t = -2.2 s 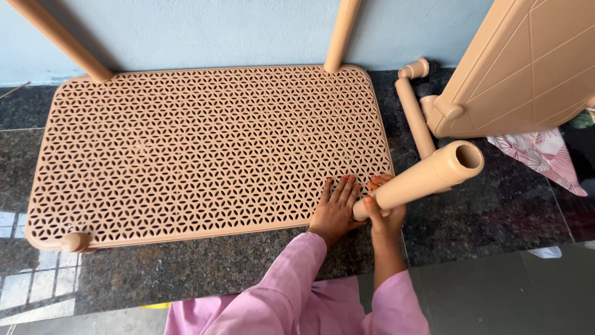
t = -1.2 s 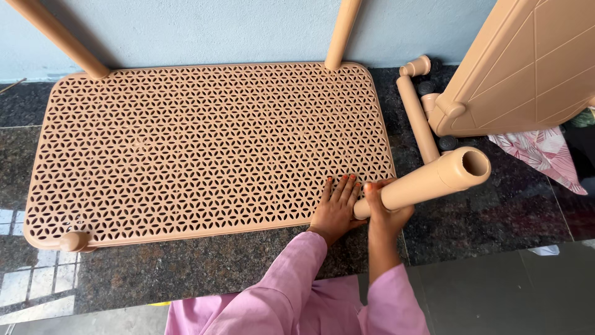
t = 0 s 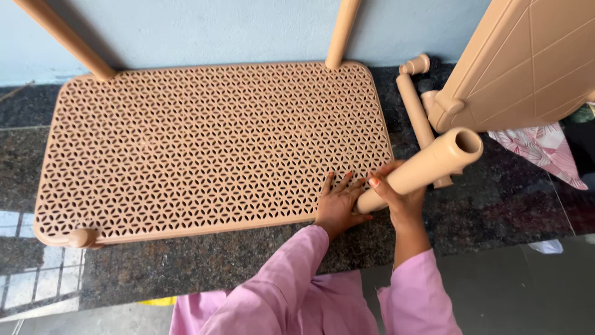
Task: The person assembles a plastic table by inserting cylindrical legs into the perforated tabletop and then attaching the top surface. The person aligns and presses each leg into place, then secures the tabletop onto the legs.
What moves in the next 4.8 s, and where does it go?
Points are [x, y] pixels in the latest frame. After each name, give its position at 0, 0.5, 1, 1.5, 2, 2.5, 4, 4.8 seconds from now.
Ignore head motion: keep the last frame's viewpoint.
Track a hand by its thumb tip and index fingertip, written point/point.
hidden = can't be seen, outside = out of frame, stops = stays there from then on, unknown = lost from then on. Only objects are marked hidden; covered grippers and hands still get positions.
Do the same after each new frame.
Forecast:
left hand: [369, 221]/[366, 189] [367, 219]/[365, 187] [366, 220]/[364, 186] [367, 217]/[366, 188] [365, 216]/[365, 183] [366, 215]/[364, 185] [384, 261]/[382, 228] [415, 217]/[421, 187]
right hand: [373, 181]/[384, 169] [387, 164]/[395, 167] [389, 176]/[411, 154] [391, 177]/[411, 171] [389, 173]/[405, 167] [388, 168]/[401, 165] [376, 214]/[402, 190] [422, 187]/[449, 171]

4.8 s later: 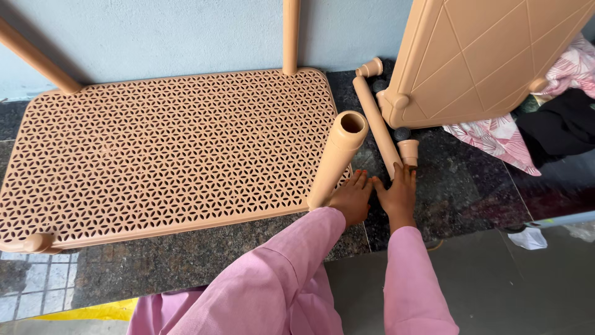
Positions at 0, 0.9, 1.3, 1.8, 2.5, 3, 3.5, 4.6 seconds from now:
beige plastic tube leg: [377, 126] [367, 158] [376, 157] [383, 195] [303, 171] [156, 166] [106, 167] [74, 177]
left hand: [367, 206]/[370, 178] [368, 204]/[368, 172] [371, 212]/[367, 173] [360, 252]/[354, 205] [261, 252]/[254, 217] [91, 238]/[71, 212] [18, 225]/outside outside
right hand: [373, 178]/[397, 161] [367, 197]/[381, 184] [354, 217]/[370, 207] [336, 257]/[362, 245] [248, 259]/[274, 232] [126, 247]/[122, 217] [63, 238]/[55, 217] [57, 233]/[58, 222]

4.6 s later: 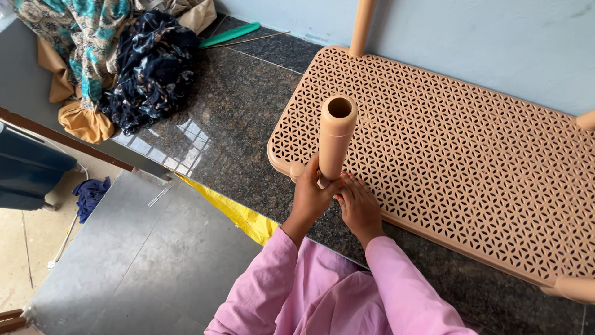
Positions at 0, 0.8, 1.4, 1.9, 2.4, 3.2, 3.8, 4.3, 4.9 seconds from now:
beige plastic tube leg: [333, 142] [324, 140] [326, 138] [326, 142] [331, 124] [333, 136] [337, 130] [331, 130] [329, 131]
left hand: [341, 182]/[331, 154] [333, 178]/[324, 151] [331, 178]/[322, 148] [331, 179]/[323, 152] [330, 172]/[322, 143] [341, 171]/[325, 146] [333, 174]/[332, 159] [341, 165]/[329, 141] [336, 160]/[331, 144]
right hand: [338, 195]/[341, 185] [352, 208]/[354, 193] [316, 197]/[325, 179] [315, 190]/[321, 177] [313, 187]/[321, 175] [314, 189]/[322, 173] [307, 194]/[319, 184] [313, 191]/[322, 174] [314, 193]/[322, 181]

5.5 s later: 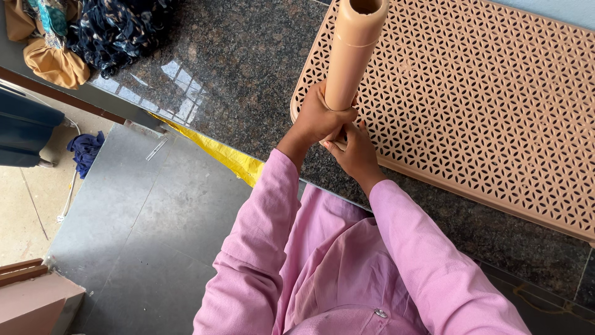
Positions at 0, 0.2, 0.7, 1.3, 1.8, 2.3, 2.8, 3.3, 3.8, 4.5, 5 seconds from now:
beige plastic tube leg: [349, 65] [349, 66] [351, 65] [351, 65] [364, 63] [359, 59] [354, 62] [348, 68] [343, 85] [341, 85] [333, 85]
left hand: [353, 114]/[350, 102] [356, 111]/[350, 100] [357, 108]/[353, 96] [364, 105]/[354, 92] [361, 116]/[360, 99] [362, 108]/[357, 94] [366, 103]/[356, 82] [360, 108]/[350, 92] [362, 111]/[351, 93] [362, 109]/[348, 94] [349, 115]/[328, 99]
right hand: [325, 144]/[336, 130] [326, 143]/[335, 131] [327, 143]/[336, 128] [329, 143]/[337, 126] [326, 146]/[338, 126] [327, 147]/[338, 129] [329, 147]/[339, 126] [326, 151]/[338, 131] [328, 157]/[337, 133] [330, 154]/[338, 131] [338, 144]/[346, 114]

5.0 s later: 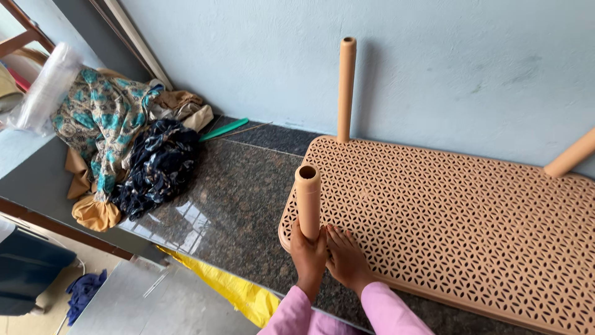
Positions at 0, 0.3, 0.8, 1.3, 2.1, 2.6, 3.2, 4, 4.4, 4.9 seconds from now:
left hand: [324, 227]/[307, 217] [320, 228]/[305, 218] [319, 227]/[302, 215] [315, 228]/[307, 221] [322, 228]/[315, 221] [321, 236]/[314, 228] [323, 235]/[312, 225] [328, 239]/[318, 233] [329, 229]/[310, 207] [329, 213]/[321, 208]
right hand: [323, 254]/[326, 228] [322, 254]/[333, 226] [321, 253]/[334, 224] [321, 254]/[329, 227] [320, 263]/[319, 253] [322, 266]/[318, 253] [322, 266]/[318, 247] [322, 266]/[317, 248] [316, 266]/[317, 241] [306, 255]/[314, 244]

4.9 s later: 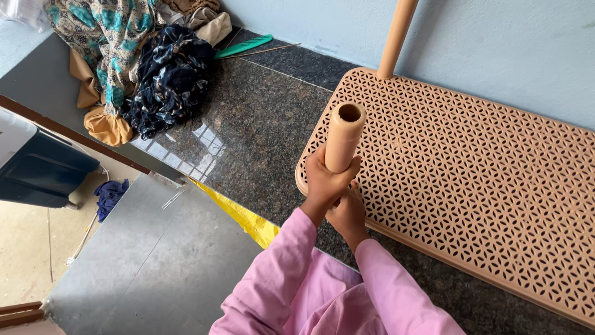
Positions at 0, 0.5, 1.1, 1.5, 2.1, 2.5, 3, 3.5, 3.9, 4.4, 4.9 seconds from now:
beige plastic tube leg: [340, 151] [336, 150] [339, 138] [334, 139] [338, 138] [337, 134] [338, 139] [336, 136] [324, 176] [328, 169] [338, 144]
left hand: [358, 162]/[350, 154] [361, 162]/[345, 144] [358, 161]/[347, 154] [359, 152]/[333, 138] [350, 166]/[346, 160] [366, 144]/[337, 124] [367, 155]/[350, 126] [372, 98]/[360, 95] [371, 131]/[374, 121] [371, 125]/[364, 113] [368, 135]/[347, 120]
right hand: [322, 200]/[332, 190] [323, 200]/[332, 189] [320, 204]/[330, 191] [323, 194]/[332, 174] [318, 203]/[328, 191] [323, 195]/[332, 176] [320, 204]/[329, 189] [322, 203]/[329, 184] [313, 211]/[325, 197] [320, 204]/[332, 195] [326, 199]/[333, 183]

